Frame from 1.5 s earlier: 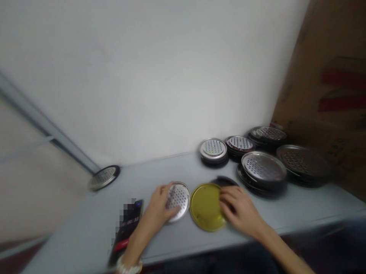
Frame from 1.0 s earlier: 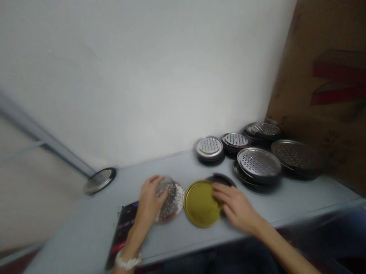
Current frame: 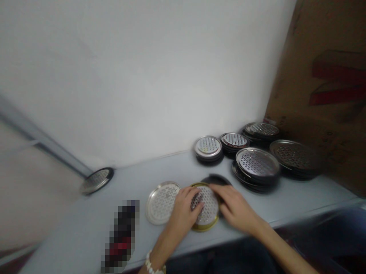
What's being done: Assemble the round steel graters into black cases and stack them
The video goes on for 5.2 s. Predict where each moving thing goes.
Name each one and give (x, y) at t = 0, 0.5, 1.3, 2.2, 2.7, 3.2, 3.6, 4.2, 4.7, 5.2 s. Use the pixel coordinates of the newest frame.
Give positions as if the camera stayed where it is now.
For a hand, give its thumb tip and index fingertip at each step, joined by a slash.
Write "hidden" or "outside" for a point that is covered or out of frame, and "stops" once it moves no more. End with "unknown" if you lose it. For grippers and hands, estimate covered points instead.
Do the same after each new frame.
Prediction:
small perforated steel disc: (204, 205) (203, 205) (200, 202) (201, 202) (200, 201) (199, 199) (198, 200) (199, 199) (200, 201) (202, 205)
left hand: (201, 203)/(203, 192) (202, 215)/(204, 192) (197, 213)/(202, 198) (205, 211)/(204, 202) (209, 212)/(205, 203) (207, 207)/(203, 202) (206, 206)/(205, 199) (203, 208)/(203, 202) (205, 204)/(205, 202) (182, 205)/(194, 201)
right hand: (224, 205)/(209, 188) (224, 206)/(210, 190) (223, 204)/(212, 200) (224, 205)/(213, 202) (224, 205)/(213, 203) (223, 205)/(213, 203) (223, 205)/(212, 202) (223, 205)/(212, 202) (223, 205)/(213, 202) (224, 203)/(215, 202)

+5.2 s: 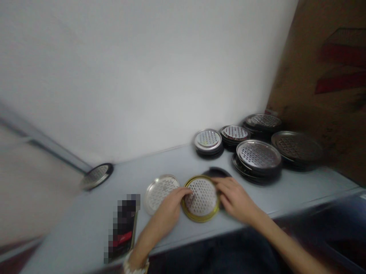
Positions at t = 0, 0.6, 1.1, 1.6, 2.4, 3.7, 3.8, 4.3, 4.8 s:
left hand: (181, 198)/(194, 194) (201, 233)/(197, 193) (201, 238)/(199, 194) (175, 194)/(176, 183) (174, 184)/(178, 180) (171, 201)/(177, 198) (171, 199)/(177, 198) (171, 196)/(176, 191) (164, 208)/(170, 208)
right hand: (223, 195)/(214, 194) (217, 193)/(211, 192) (218, 194)/(212, 194) (218, 193)/(211, 193) (218, 192)/(210, 187) stops

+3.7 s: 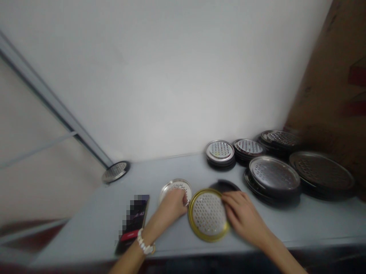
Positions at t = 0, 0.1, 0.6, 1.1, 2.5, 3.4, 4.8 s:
small perforated steel disc: (209, 213) (209, 213) (209, 213) (209, 213) (209, 222) hidden hidden
round steel grater lid with wide rim: (175, 198) (175, 198) (173, 197) (173, 194) (193, 208) (201, 213) (210, 209)
round gold metal plate: (209, 215) (209, 215) (209, 215) (209, 215) (205, 222) hidden hidden
round black case with red dot: (225, 191) (225, 191) (225, 191) (225, 191) (225, 191) (225, 191) (226, 201)
left hand: (180, 206)/(186, 204) (180, 204)/(185, 204) (180, 201)/(185, 198) (172, 213)/(178, 213) (172, 204)/(174, 212) (189, 207)/(183, 214) (196, 202)/(191, 209)
right hand: (227, 206)/(219, 200) (227, 206)/(219, 200) (227, 206)/(219, 201) (227, 205)/(220, 201) (209, 246)/(209, 196) (210, 250)/(210, 198) (224, 215)/(228, 194)

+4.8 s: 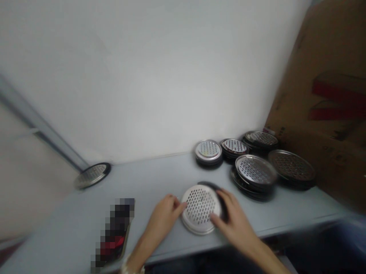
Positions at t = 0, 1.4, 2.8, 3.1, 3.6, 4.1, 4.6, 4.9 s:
round black case with red dot: (216, 199) (197, 193) (194, 199) stops
small metal ring clip: hidden hidden (202, 203) (204, 203) (204, 218) (204, 203) stops
left hand: (185, 202)/(180, 210) (179, 204)/(186, 208) (205, 203)/(200, 198) (204, 200)/(205, 202) (210, 215)/(202, 206) (206, 204)/(205, 210) (206, 203)/(204, 211) (206, 205)/(205, 215)
right hand: (213, 213)/(217, 192) (201, 181)/(206, 172) (200, 214)/(197, 200) (206, 202)/(205, 207) (207, 216)/(198, 216) (206, 209)/(209, 219) (204, 210)/(210, 225) (203, 213)/(205, 223)

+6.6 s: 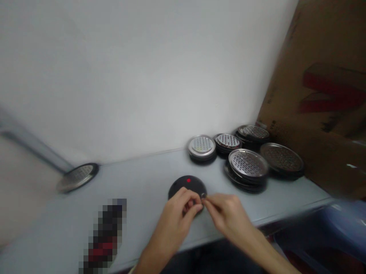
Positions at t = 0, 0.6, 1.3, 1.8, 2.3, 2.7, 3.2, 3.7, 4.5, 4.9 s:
small metal ring clip: (203, 196) (204, 198) (204, 198) (206, 196) (199, 194) (198, 207) (185, 213) (185, 213) (188, 211) (190, 209)
left hand: (200, 204)/(201, 209) (204, 209)/(207, 215) (203, 203)/(209, 207) (205, 204)/(209, 208) (195, 192)/(196, 192) (193, 203)/(198, 203) (179, 212)/(185, 215) (180, 213)/(186, 220) (184, 212)/(186, 217) (185, 210)/(189, 215)
right hand: (205, 200)/(205, 215) (208, 202)/(206, 214) (209, 201)/(207, 214) (210, 199)/(207, 210) (204, 201)/(203, 209) (194, 222)/(188, 196) (189, 214)/(181, 218) (193, 215)/(188, 222) (195, 212)/(191, 220) (196, 210)/(193, 219)

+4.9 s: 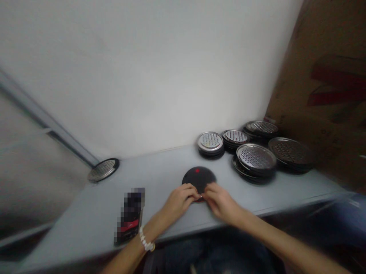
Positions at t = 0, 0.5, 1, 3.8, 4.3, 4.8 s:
round black case with red dot: (199, 184) (199, 184) (199, 183) (112, 162) stops
round steel grater with black case: (210, 143) (210, 143) (210, 143) (210, 143) (209, 143) (199, 150)
left hand: (197, 196)/(200, 201) (197, 197)/(202, 201) (199, 196)/(205, 196) (172, 146)/(167, 146) (204, 144)/(202, 145) (193, 159)/(188, 155)
right hand: (206, 197)/(204, 205) (207, 198)/(202, 203) (209, 197)/(202, 201) (218, 192)/(212, 193) (217, 189)/(213, 192) (218, 189)/(211, 184)

